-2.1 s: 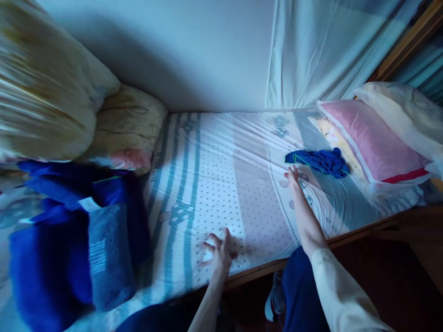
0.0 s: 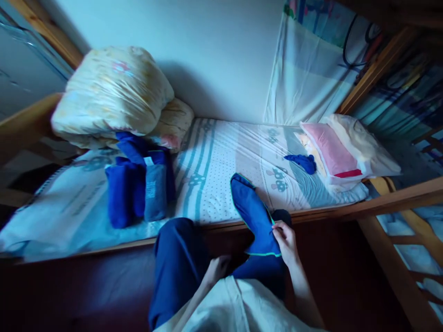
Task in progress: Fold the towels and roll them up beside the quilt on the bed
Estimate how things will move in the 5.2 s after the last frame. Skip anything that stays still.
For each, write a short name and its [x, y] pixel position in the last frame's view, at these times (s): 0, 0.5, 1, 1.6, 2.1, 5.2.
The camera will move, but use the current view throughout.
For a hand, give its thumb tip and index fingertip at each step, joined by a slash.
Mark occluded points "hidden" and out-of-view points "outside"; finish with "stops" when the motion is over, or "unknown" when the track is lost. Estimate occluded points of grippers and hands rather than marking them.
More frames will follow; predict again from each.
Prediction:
blue towel with green trim: [255, 218] [238, 230] [242, 235] [247, 264] [202, 259] [236, 183]
left hand: [227, 253]/[233, 252] [264, 291]/[268, 271] [245, 249]/[254, 251] [198, 218]/[202, 218] [133, 227]/[140, 224] [181, 213]/[190, 211]
right hand: [273, 226]/[272, 227] [266, 284]/[261, 307] [271, 288]/[273, 311] [294, 273]/[307, 282] [281, 293]/[289, 286] unknown

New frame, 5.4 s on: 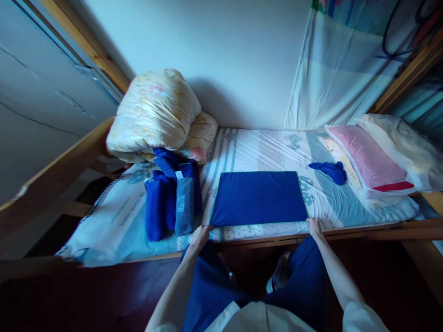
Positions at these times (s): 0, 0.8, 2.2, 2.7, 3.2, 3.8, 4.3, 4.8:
left hand: [204, 232]/[213, 228] [235, 216]/[233, 208] [235, 217]/[232, 209] [235, 217]/[232, 209] [236, 217]/[232, 209] [237, 216]/[232, 209] [269, 205]/[270, 195] [218, 208]/[217, 201]
right hand: [308, 223]/[305, 222] [310, 225]/[304, 221] [238, 207]/[234, 201] [272, 206]/[274, 197] [290, 202]/[293, 194] stops

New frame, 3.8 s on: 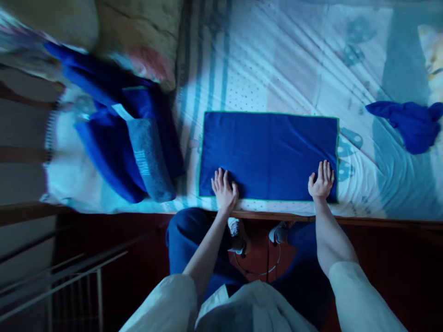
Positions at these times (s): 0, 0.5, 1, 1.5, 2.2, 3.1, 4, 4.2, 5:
left hand: [234, 180]/[228, 168] [280, 171]/[284, 157] [208, 166]/[206, 154] [289, 168]/[293, 156] [221, 123]/[217, 110] [245, 168]/[246, 155] stops
right hand: [313, 173]/[320, 160] [312, 174]/[319, 160] [312, 174]/[319, 160] [312, 174]/[319, 160] [312, 175]/[319, 160] [307, 168]/[313, 155] [266, 149]/[263, 133] [305, 134]/[310, 122] [270, 202]/[269, 203]

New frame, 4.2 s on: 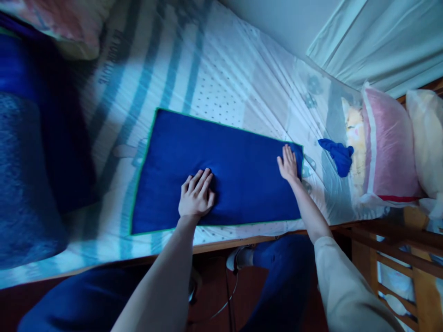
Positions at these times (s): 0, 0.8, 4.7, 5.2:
blue towel with green trim: [223, 172] [223, 172] hidden outside
right hand: [277, 157]/[280, 146] [245, 230]/[240, 229] outside outside/[357, 300]

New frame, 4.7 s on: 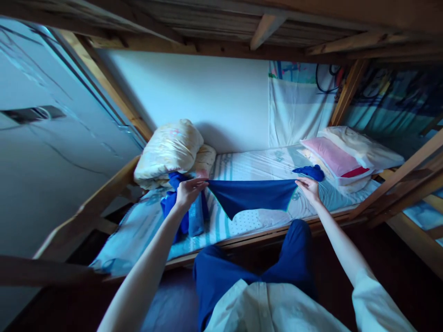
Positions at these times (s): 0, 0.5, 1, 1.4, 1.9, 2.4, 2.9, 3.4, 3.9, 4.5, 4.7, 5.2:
blue towel with green trim: [252, 196] [251, 215] [247, 193] [246, 190] [249, 204] [250, 206] [251, 207] [251, 207] [250, 208] [250, 207] stops
left hand: [208, 182]/[206, 179] [207, 208]/[205, 206] [214, 182]/[209, 184] [218, 202]/[216, 201] [224, 224]/[222, 223] [222, 229]/[220, 227] [229, 212]/[226, 215] [229, 198]/[227, 199] [228, 197]/[228, 196] [229, 198]/[227, 192] [230, 197]/[226, 192] [239, 197]/[235, 193]
right hand: [294, 180]/[294, 179] [292, 198]/[294, 196] [277, 177]/[279, 176] [277, 193]/[275, 194] [276, 213]/[276, 213] [280, 218]/[279, 218] [275, 208]/[274, 208] [272, 198]/[271, 196] [269, 193]/[268, 190] [271, 191]/[270, 188] [271, 191]/[270, 187] [260, 197]/[262, 190]

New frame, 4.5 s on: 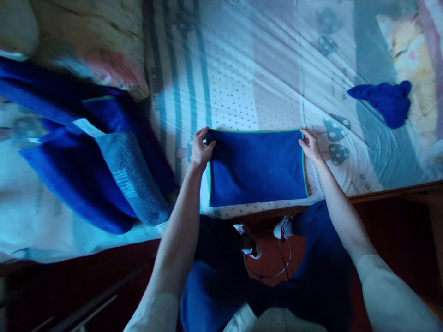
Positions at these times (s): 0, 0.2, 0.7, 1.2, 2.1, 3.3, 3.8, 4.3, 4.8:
blue towel with green trim: [258, 167] [258, 166] [256, 166] [256, 166] [261, 168] [260, 174] [261, 186] [259, 177] [259, 174]
left hand: [215, 143]/[208, 126] [217, 141]/[208, 125] [236, 147]/[227, 134] [242, 176]/[232, 162] unknown
right hand: [298, 139]/[297, 129] [297, 137]/[297, 127] [276, 150]/[281, 134] [272, 172]/[276, 157] [307, 197]/[305, 194] [308, 193]/[308, 193] [309, 202]/[307, 194] [307, 190]/[307, 187] [305, 183]/[304, 181]

